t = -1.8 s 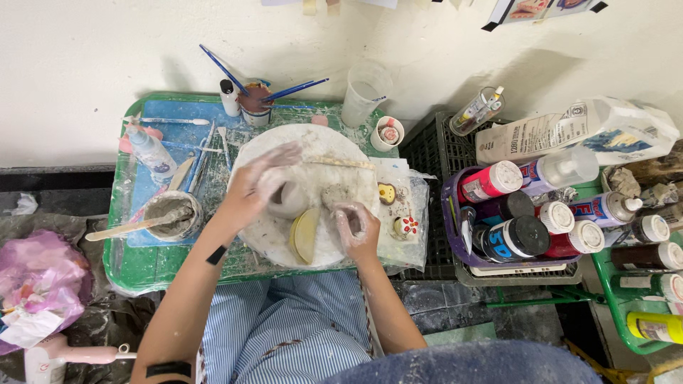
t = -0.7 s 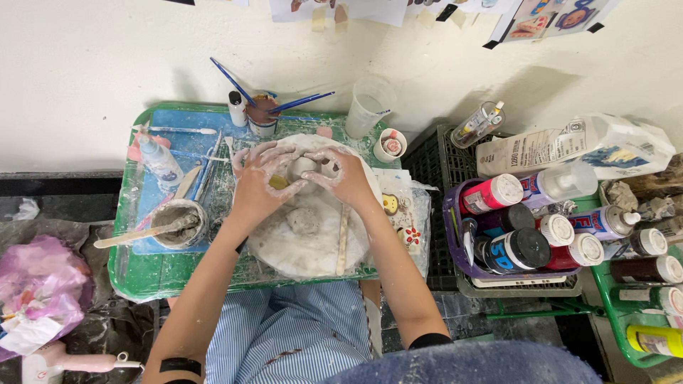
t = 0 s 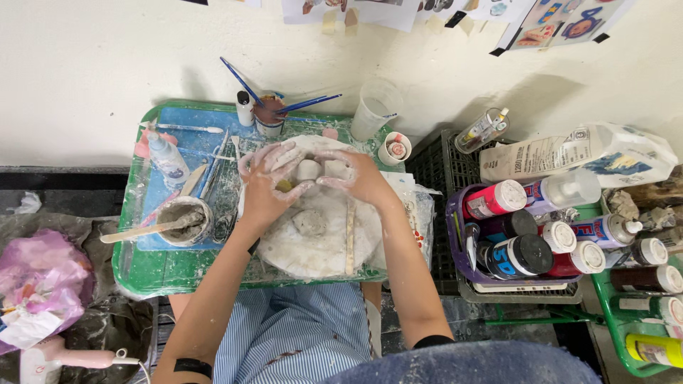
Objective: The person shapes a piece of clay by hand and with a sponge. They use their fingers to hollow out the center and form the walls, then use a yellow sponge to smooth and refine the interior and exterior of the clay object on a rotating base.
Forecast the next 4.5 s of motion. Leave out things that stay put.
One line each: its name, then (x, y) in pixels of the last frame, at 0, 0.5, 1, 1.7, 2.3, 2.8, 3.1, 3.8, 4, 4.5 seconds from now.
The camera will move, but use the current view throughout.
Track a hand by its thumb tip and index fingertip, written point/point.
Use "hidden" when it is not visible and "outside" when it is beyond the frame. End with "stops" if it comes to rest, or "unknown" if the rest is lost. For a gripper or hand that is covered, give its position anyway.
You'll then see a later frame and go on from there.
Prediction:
left hand: (309, 186)/(302, 156) (286, 169)/(295, 152) (285, 173)/(300, 157) (294, 176)/(304, 156) (289, 174)/(295, 161) (296, 180)/(299, 158) (303, 185)/(301, 160) (300, 178)/(304, 158) stops
right hand: (319, 183)/(318, 155) (301, 180)/(312, 158) (310, 189)/(317, 148) (307, 177)/(313, 156) (304, 189)/(317, 155) (306, 197)/(313, 153) (315, 186)/(309, 154) (312, 183)/(315, 159) (311, 177)/(314, 159) (311, 172)/(313, 157)

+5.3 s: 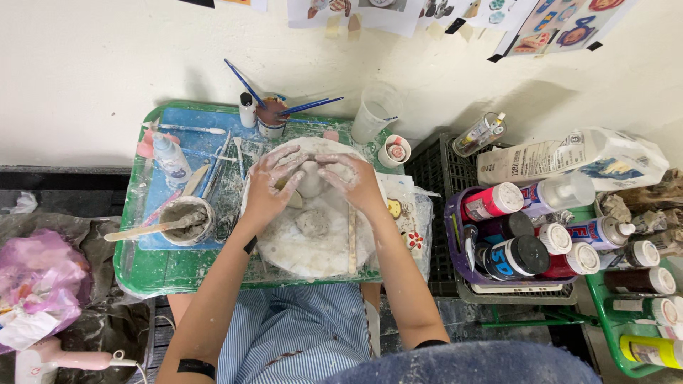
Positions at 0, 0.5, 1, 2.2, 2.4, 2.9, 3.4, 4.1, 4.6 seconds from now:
small gray clay pot: (308, 179) (309, 179) (305, 180) (295, 193) (295, 193) (295, 193) (302, 212) (305, 218) (318, 222)
yellow sponge: (293, 197) (293, 197) (293, 197) (283, 217) (303, 227) (365, 232) (334, 224) (336, 235) (347, 238)
left hand: (301, 178)/(304, 159) (300, 178)/(302, 159) (295, 175)/(303, 158) (277, 236)/(273, 218) (291, 251)/(288, 237) (298, 230)/(266, 195) (303, 242)/(271, 196) (307, 245)/(278, 206) (314, 262)/(296, 212)
right hand: (320, 174)/(319, 159) (313, 167)/(313, 158) (316, 177)/(322, 165) (316, 240)/(323, 213) (316, 257)/(336, 221) (356, 235)/(364, 224) (324, 224)/(331, 217) (329, 229)/(337, 220) (339, 234)/(347, 230)

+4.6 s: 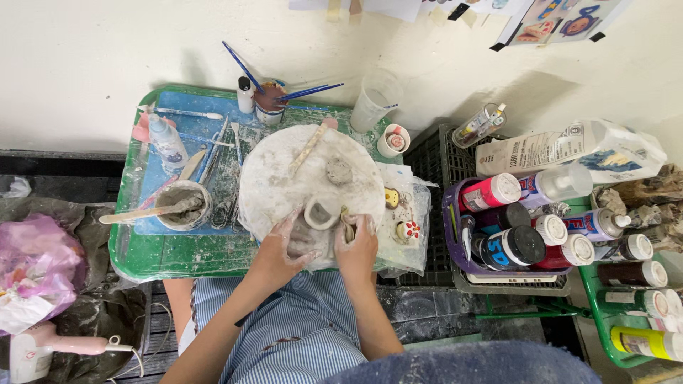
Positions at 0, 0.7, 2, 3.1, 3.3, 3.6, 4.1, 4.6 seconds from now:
small gray clay pot: (321, 212) (338, 205) (341, 189) (336, 167) (336, 166) (329, 168) (347, 177) (347, 177)
yellow sponge: (349, 229) (394, 191) (358, 179) (334, 176) (337, 176) (341, 174) (351, 171) (372, 194)
round white pottery turntable: (312, 196) (314, 192) (311, 197) (300, 192) (299, 192) (297, 191) (301, 191) (313, 193)
left hand: (315, 253)/(298, 202) (319, 242)/(318, 202) (307, 240)/(306, 209) (302, 226)/(283, 192) (300, 229)/(280, 194) (299, 229)/(279, 192) (299, 225)/(285, 188) (306, 228)/(291, 192)
right hand: (341, 225)/(349, 221) (389, 190)/(394, 182) (353, 195)/(350, 180) (337, 197)/(337, 178) (322, 197)/(314, 183) (329, 182)/(328, 164) (356, 185)/(353, 174) (328, 208)/(327, 193)

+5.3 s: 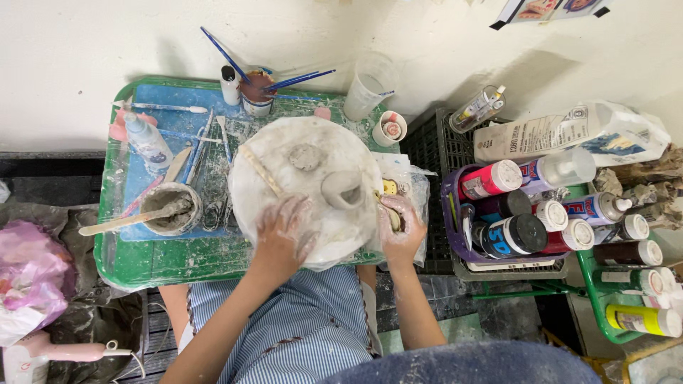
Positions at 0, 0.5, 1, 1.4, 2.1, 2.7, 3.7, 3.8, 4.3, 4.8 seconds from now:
small gray clay pot: (343, 190) (343, 190) (343, 190) (343, 190) (350, 193) (350, 197) (340, 207) (338, 207) stops
yellow sponge: (391, 217) (373, 201) (371, 204) (398, 207) (392, 196) (382, 204) (365, 211) (363, 212) (359, 216) (353, 217)
left hand: (315, 240)/(305, 204) (303, 229)/(295, 192) (291, 223)/(288, 184) (292, 220)/(280, 183) (344, 222)/(334, 163) (342, 223)/(336, 168) (322, 227)/(314, 186) (323, 220)/(322, 180) (329, 214)/(339, 178) (316, 210)/(316, 175)
right hand: (383, 209)/(387, 201) (370, 205)/(349, 199) (361, 214)/(352, 209) (390, 202)/(392, 196) (383, 197)/(383, 187) (373, 200)/(376, 193) (355, 210)/(356, 199) (354, 210)/(356, 199) (354, 213)/(358, 201) (333, 218)/(341, 187)

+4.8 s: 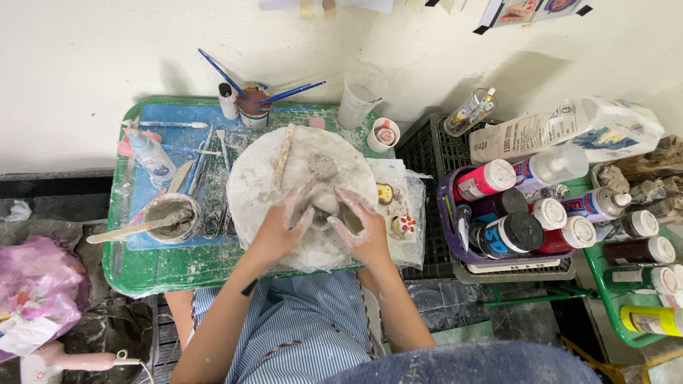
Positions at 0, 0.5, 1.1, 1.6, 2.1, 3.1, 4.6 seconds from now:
small gray clay pot: (324, 206) (320, 211) (321, 212) (322, 212) (319, 205) (324, 215) (307, 232)
yellow sponge: (350, 219) (347, 218) (345, 229) (349, 222) (346, 209) (356, 214) (350, 232)
left hand: (314, 213)/(312, 179) (327, 238)/(312, 193) (326, 238)/(310, 193) (329, 243)/(314, 194) (310, 210)/(314, 179) (322, 218)/(324, 195) (289, 215)/(298, 201)
right hand: (330, 221)/(337, 190) (328, 213)/(325, 183) (333, 232)/(340, 198) (332, 219)/(339, 193) (321, 204)/(323, 186) (334, 218)/(338, 196) (340, 231)/(347, 205)

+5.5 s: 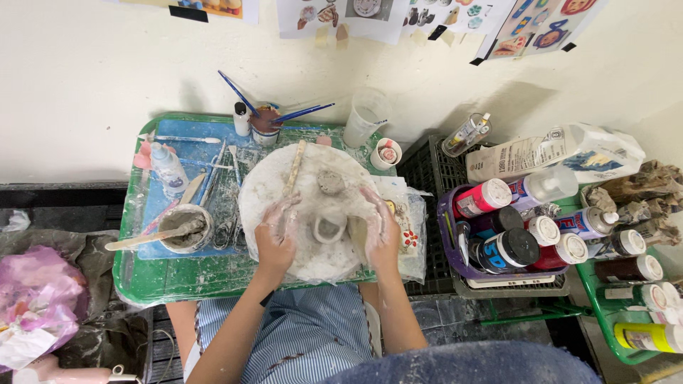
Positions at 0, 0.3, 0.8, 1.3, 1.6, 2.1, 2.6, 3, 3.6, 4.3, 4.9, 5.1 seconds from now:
small gray clay pot: (329, 225) (329, 225) (329, 225) (301, 221) (301, 222) (302, 219) (296, 217) (301, 223) (298, 222) (293, 230) (309, 232) (315, 230)
yellow sponge: (360, 235) (360, 241) (380, 244) (326, 223) (343, 236) (348, 234) (346, 236) (347, 232) (341, 236) (334, 219) (353, 237) (346, 240)
left hand: (294, 218)/(297, 200) (319, 259)/(311, 234) (307, 259)/(295, 212) (277, 234)/(274, 194) (286, 237)/(276, 195) (316, 226)/(308, 189) (309, 212)/(310, 202) (312, 238)/(302, 201) (315, 227)/(309, 196) (306, 242)/(289, 202) (311, 257)/(288, 206) (311, 257)/(292, 210)
right hand: (368, 211)/(364, 192) (352, 238)/(358, 216) (374, 245)/(376, 234) (323, 228)/(322, 213) (336, 239)/(337, 228) (346, 231)/(346, 221) (342, 235)/(343, 225) (345, 234)/(348, 220) (336, 235)/(339, 223) (329, 218)/(335, 209) (346, 231)/(352, 226) (340, 233)/(348, 232)

